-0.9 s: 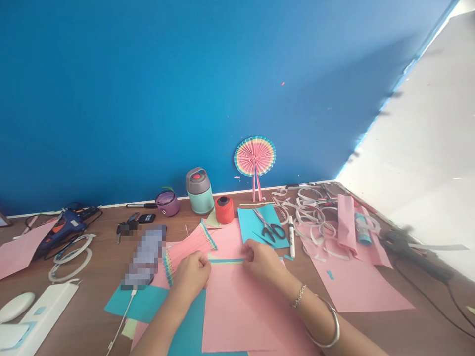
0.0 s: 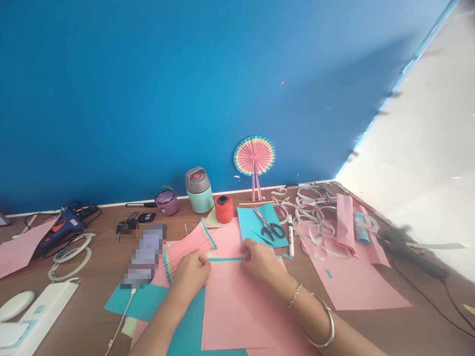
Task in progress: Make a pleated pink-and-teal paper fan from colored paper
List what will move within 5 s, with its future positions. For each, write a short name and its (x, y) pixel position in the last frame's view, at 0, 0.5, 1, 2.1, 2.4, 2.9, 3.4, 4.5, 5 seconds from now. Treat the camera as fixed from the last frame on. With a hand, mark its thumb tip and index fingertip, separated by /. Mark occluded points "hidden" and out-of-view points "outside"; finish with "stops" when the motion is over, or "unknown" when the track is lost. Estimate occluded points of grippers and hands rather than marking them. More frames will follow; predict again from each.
left hand: (204, 265)/(205, 269) (203, 264)/(203, 261) (232, 283)/(233, 260) (232, 284)/(233, 258) (233, 284)/(232, 258) (231, 283)/(231, 258) (232, 284)/(236, 259) (232, 284)/(230, 259) (227, 281)/(225, 255)
right hand: (253, 263)/(243, 254) (252, 263)/(243, 255) (252, 263)/(243, 254) (255, 260)/(247, 253) (257, 260)/(248, 253) (257, 261)/(248, 254) (258, 260)/(249, 253) (264, 257)/(271, 252) (271, 261)/(272, 261)

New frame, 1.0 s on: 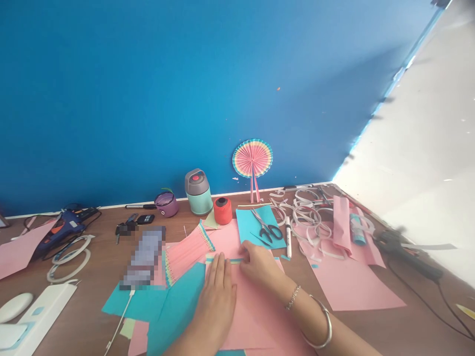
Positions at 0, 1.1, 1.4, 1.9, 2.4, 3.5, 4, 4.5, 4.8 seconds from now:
pink paper sheet with teal border: (246, 303) (246, 303) (246, 303) (246, 303) (246, 303) (246, 303) (246, 303) (234, 307) (234, 310)
thin yellow paper strip: (226, 262) (231, 263) (232, 263) (227, 262) (227, 262) (224, 263) (224, 263) (207, 272) (207, 272)
left hand: (230, 285)/(231, 261) (230, 285)/(231, 260) (231, 285)/(231, 260) (230, 285)/(230, 260) (231, 285)/(234, 261) (230, 286)/(228, 260) (225, 283)/(223, 257) (239, 295)/(249, 273) (239, 295)/(250, 273)
right hand: (250, 265)/(241, 255) (253, 262)/(245, 254) (255, 262)/(247, 255) (255, 262)/(246, 255) (256, 261)/(247, 254) (263, 258)/(269, 253) (269, 262)/(270, 262) (273, 219)/(270, 226) (246, 208)/(247, 205)

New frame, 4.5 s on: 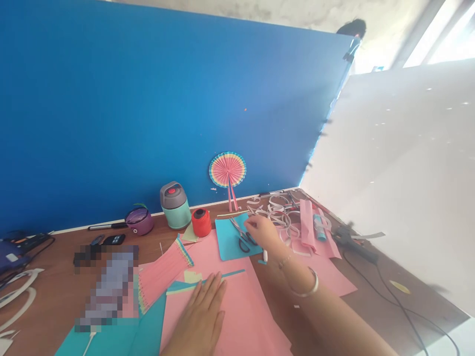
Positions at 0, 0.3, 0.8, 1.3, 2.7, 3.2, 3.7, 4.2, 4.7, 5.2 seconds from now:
thin yellow paper strip: (186, 290) (185, 290) (185, 290) (185, 290) (176, 299) stops
thin yellow paper strip: (230, 214) (226, 214) (222, 216) (227, 254) (223, 270) (221, 278) stops
left hand: (219, 309)/(229, 283) (219, 310)/(229, 283) (219, 310)/(228, 283) (218, 312)/(227, 287) (215, 299)/(224, 292) (214, 299)/(225, 293) (215, 298)/(226, 288) (216, 297)/(225, 286) (221, 299)/(225, 281) (220, 298)/(224, 278)
right hand: (249, 226)/(247, 233) (224, 217)/(226, 214) (218, 212)/(218, 211) (229, 253)/(226, 253) (235, 263)/(229, 267) (232, 273)/(223, 267) stops

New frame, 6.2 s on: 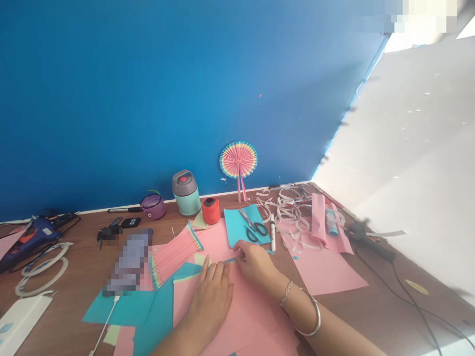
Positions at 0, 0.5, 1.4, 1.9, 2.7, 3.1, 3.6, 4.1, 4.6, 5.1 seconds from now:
pink paper sheet with teal border: (226, 309) (226, 309) (226, 309) (226, 309) (226, 309) (226, 309) (225, 302) (225, 298) (227, 296) (213, 282)
thin yellow paper strip: (189, 278) (189, 278) (189, 278) (189, 278) (189, 278) (189, 278) (197, 265) (201, 257) (211, 245) (241, 289)
thin yellow paper strip: (231, 263) (234, 261) (239, 258) (240, 258) (241, 258) (256, 241) (250, 225) (237, 224) (241, 228) (241, 228)
left hand: (229, 281)/(230, 263) (228, 281)/(230, 264) (226, 281)/(231, 265) (225, 282)/(232, 266) (224, 285)/(236, 272) (224, 285)/(235, 272) (232, 292)/(238, 276) (241, 312)/(244, 289) (237, 308)/(243, 308) (228, 287)/(230, 269)
right hand: (243, 259)/(235, 251) (248, 258)/(239, 249) (254, 255)/(249, 250) (253, 253)/(249, 252) (254, 255)/(256, 258) (261, 246)/(264, 250) (255, 226)/(248, 220) (244, 221)/(236, 217) (219, 251)/(220, 252) (253, 270)/(258, 269)

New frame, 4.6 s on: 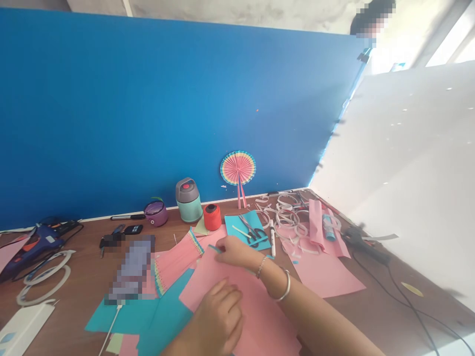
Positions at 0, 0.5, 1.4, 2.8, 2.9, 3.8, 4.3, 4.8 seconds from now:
pink paper sheet with teal border: (230, 300) (216, 287) (230, 284) (232, 293) stops
thin yellow paper strip: (214, 250) (243, 294) (263, 302) (279, 313) (279, 315) (269, 318) stops
white double-sided tape roll: (263, 219) (263, 219) (265, 210) (251, 216) (244, 221) (216, 251) (218, 252) (219, 257)
left hand: (240, 312)/(246, 313) (231, 292)/(232, 274) (234, 317)/(245, 301) (239, 320)/(244, 293) (236, 315)/(244, 296) (205, 257)/(204, 244) (212, 269)/(216, 262) (207, 269)/(216, 259)
right hand: (221, 257)/(221, 257) (255, 275)/(259, 273) (268, 219)/(265, 219) (255, 230)/(252, 232) (250, 234)/(249, 236) (233, 261)/(220, 265) (228, 268)/(218, 263) (224, 279)/(218, 269)

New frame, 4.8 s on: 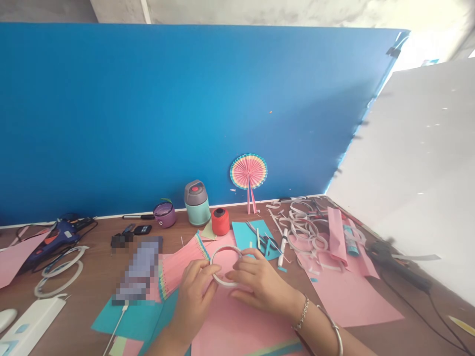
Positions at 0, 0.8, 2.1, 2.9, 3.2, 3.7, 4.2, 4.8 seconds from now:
white double-sided tape roll: (227, 266) (231, 266) (230, 265) (236, 258) (236, 256) (247, 247) (270, 251) (272, 247)
left hand: (213, 277)/(223, 268) (213, 275)/(220, 260) (212, 274)/(217, 256) (218, 283)/(226, 262) (219, 280)/(225, 271) (205, 263)/(203, 270) (203, 266)/(198, 275) (207, 268)/(201, 277)
right hand: (231, 291)/(225, 279) (239, 282)/(230, 282) (237, 279)/(229, 277) (238, 274)/(233, 278) (237, 274)/(232, 276) (250, 258)/(251, 263) (277, 259)/(281, 273) (267, 248)/(273, 258)

